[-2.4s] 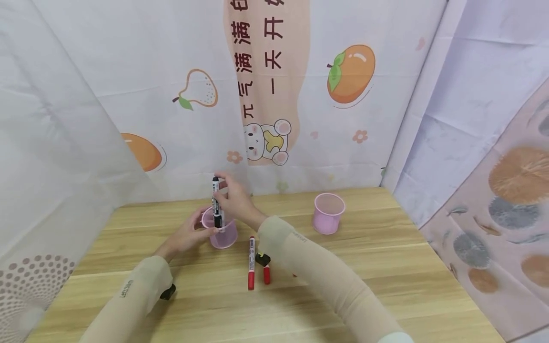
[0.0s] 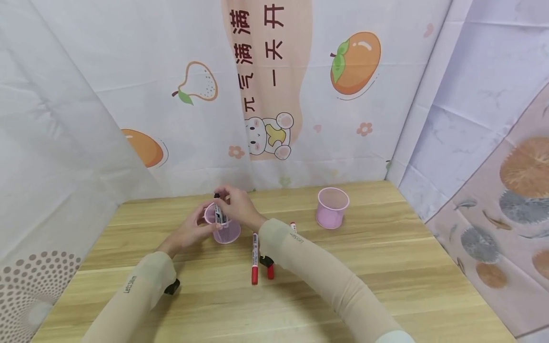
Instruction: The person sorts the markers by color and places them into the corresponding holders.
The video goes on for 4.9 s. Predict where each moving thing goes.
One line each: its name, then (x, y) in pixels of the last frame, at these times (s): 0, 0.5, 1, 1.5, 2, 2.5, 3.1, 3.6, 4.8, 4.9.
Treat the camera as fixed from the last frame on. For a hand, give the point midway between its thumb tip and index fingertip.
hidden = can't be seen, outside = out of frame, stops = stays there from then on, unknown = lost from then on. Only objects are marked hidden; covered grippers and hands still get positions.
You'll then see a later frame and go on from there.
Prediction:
left hand: (214, 214) (215, 214) (214, 214) (214, 214) (214, 214) (214, 214) (217, 207) (255, 240) (254, 245) (253, 245)
right hand: (210, 198) (212, 198) (218, 196) (222, 205) (221, 212) (222, 212) (268, 228) (316, 192) (335, 197) (335, 197)

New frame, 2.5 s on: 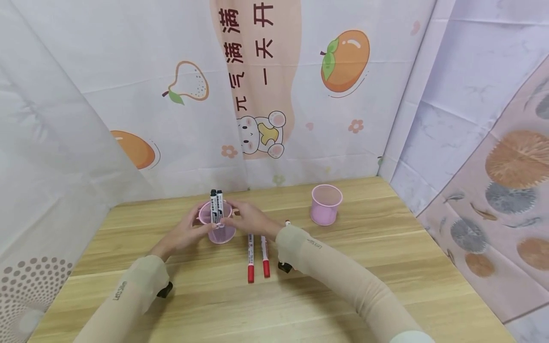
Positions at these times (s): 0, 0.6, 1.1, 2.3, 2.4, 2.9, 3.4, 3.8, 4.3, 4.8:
left hand: (208, 214) (210, 207) (250, 239) (249, 244) (248, 244) (248, 245) (248, 245) (248, 244) (250, 242) (257, 238)
right hand: (216, 212) (262, 227) (309, 189) (328, 194) stops

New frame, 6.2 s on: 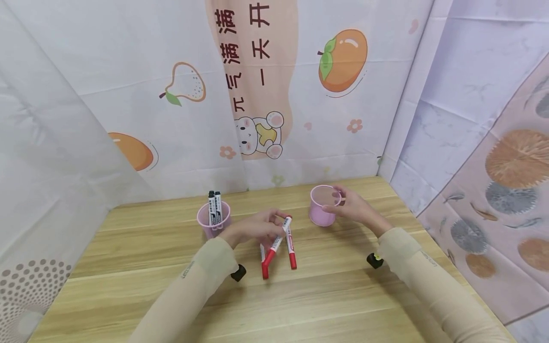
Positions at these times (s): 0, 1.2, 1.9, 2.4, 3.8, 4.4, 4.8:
white marker with red cap: (277, 242) (303, 213) (313, 190) (318, 173) (328, 196) stops
left hand: (286, 229) (307, 199) (314, 172) (314, 158) (330, 179) stops

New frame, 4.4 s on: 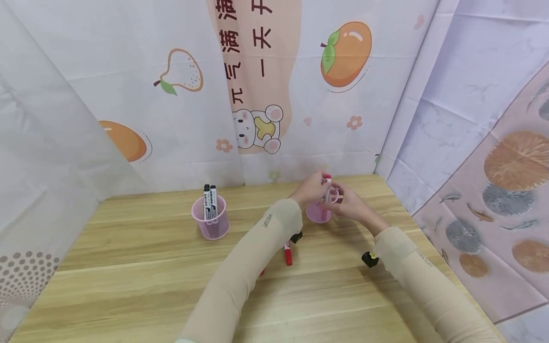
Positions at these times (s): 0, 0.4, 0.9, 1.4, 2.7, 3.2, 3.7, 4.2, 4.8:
left hand: (329, 181) (329, 179) (328, 178) (327, 179) (324, 177) (317, 176) (290, 193) (280, 225) (286, 232)

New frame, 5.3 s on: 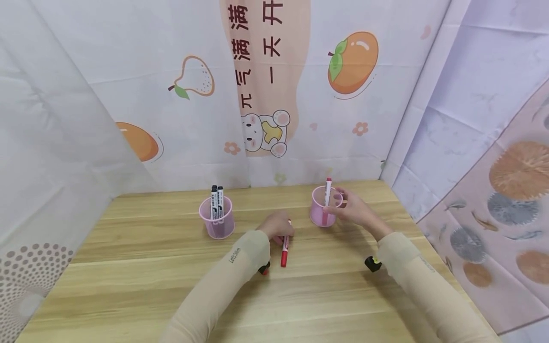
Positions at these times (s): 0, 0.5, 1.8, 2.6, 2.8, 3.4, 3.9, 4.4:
white marker with red cap: (286, 244) (284, 245) (297, 241) (305, 233) (307, 229) (315, 219) (319, 207) (321, 194)
left hand: (287, 236) (288, 234) (301, 231) (310, 219) (313, 215) (319, 204) (322, 189) (323, 174)

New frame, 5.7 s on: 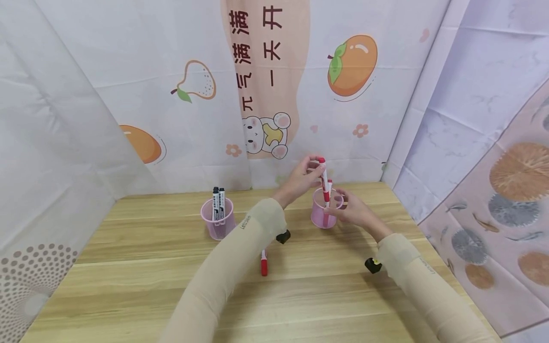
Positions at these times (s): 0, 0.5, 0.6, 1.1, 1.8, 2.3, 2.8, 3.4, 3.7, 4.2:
white marker with red cap: (324, 180) (324, 191) (324, 192) (326, 198) stops
left hand: (324, 164) (328, 176) (328, 177) (330, 181) (329, 182) (327, 183) stops

